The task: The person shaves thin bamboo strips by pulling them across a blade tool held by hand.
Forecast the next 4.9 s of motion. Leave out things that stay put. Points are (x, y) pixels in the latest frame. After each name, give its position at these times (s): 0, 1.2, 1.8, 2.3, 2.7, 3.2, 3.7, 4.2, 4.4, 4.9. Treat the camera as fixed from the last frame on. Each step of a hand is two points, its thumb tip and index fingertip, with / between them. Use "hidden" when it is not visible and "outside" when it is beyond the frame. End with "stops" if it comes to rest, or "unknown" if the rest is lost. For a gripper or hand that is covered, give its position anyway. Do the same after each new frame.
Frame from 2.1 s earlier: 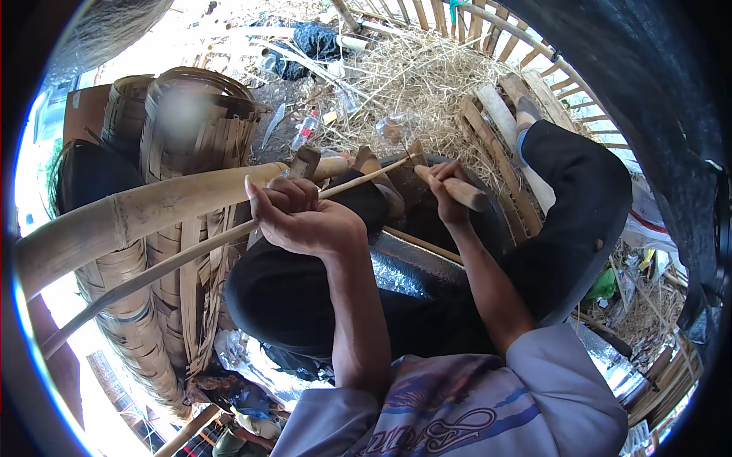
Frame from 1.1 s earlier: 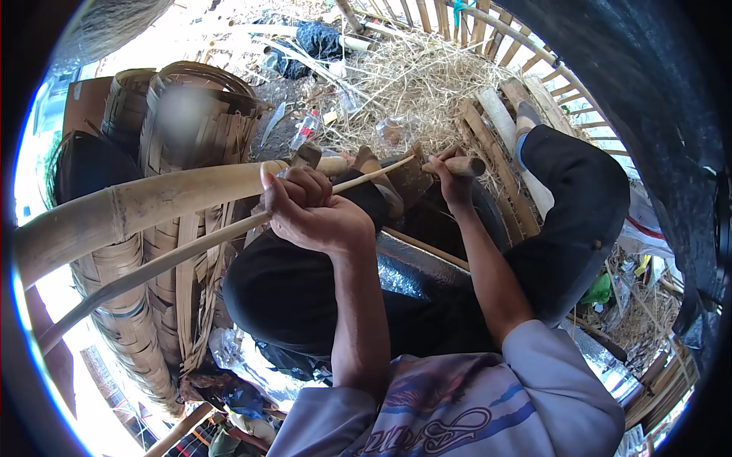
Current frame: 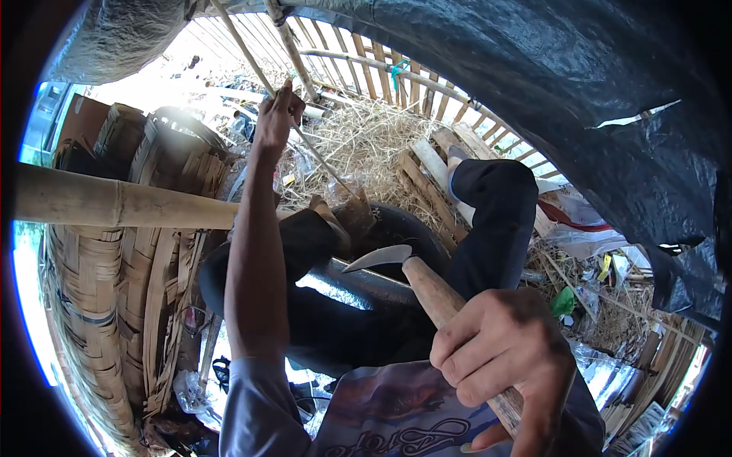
thin bamboo strip: (278, 103) (257, 69) (240, 65) (239, 82) (246, 96) (301, 151) (197, 201) (276, 168) (288, 147) (265, 139)
curved knife with wooden handle: (440, 299) (468, 220) (440, 209) (363, 224) (361, 234) (339, 233) (423, 201) (422, 228) stops
left hand: (288, 82)/(295, 111) (257, 60)/(265, 76) (239, 63)/(257, 61) (219, 58)/(239, 49) (223, 59)/(236, 50) (295, 207)/(307, 165) (225, 168)/(228, 170) (285, 143)/(291, 140) (304, 147)/(299, 157) (272, 127)/(284, 141)
right hand: (488, 456)/outside (445, 217)/(448, 185) (410, 219)/(412, 202) (343, 245)/(347, 226) (341, 256)/(345, 250) (311, 266)/(322, 257) (400, 185)/(409, 179) (418, 191)/(420, 188) (425, 194)/(427, 190) (424, 190)/(428, 186)

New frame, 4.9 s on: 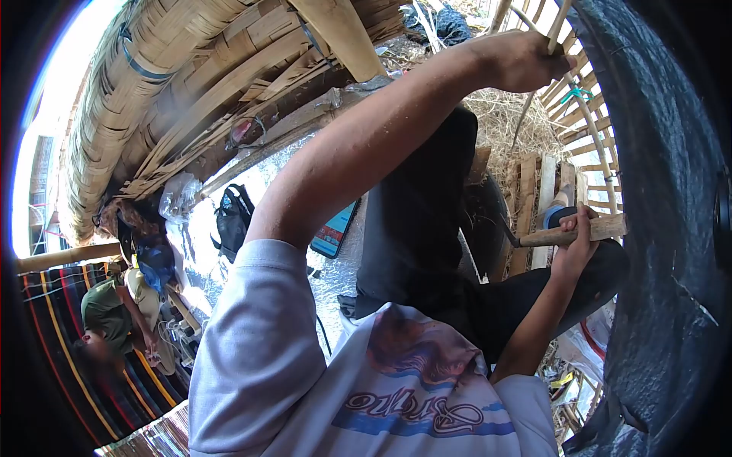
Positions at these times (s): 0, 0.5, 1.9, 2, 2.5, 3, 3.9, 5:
thin bamboo strip: (547, 57) (515, 39) (512, 10) (515, 5) (525, 10) (540, 18) (528, 20) (537, 24)
curved knife with wooden handle: (555, 235) (565, 231) (632, 154) (612, 150) (622, 149) (612, 158) (600, 149) (541, 157)
left hand: (573, 62)/(551, 74) (534, 19)/(540, 41) (535, 6)/(513, 31) (541, 3)/(517, 26) (549, 2)/(524, 22) (561, 11)/(538, 30) (541, 2)/(521, 24) (552, 3)/(529, 19)
right hand: (582, 210)/(583, 209) (580, 205)/(582, 206) (663, 179)/(670, 181) (625, 143)/(634, 150) (663, 187)/(663, 189) (651, 177)/(656, 184) (629, 150)/(633, 164) (541, 143)/(549, 149)

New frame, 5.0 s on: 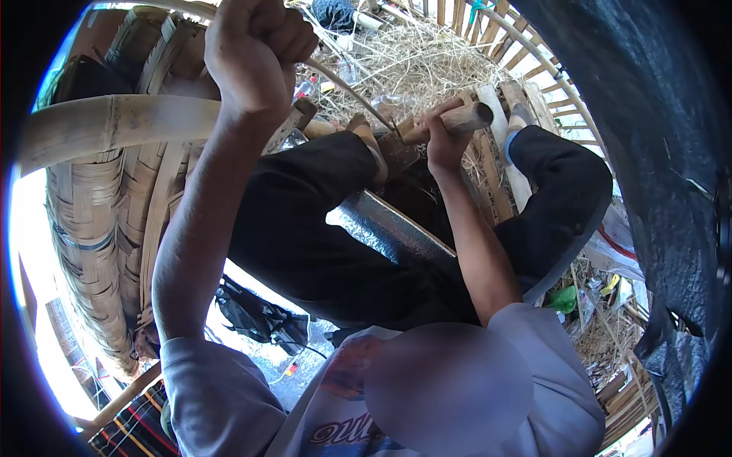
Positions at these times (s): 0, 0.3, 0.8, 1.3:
right hand: (427, 111)/(439, 113) (447, 114)/(459, 118) (462, 112)/(473, 112) (445, 124)/(460, 125)

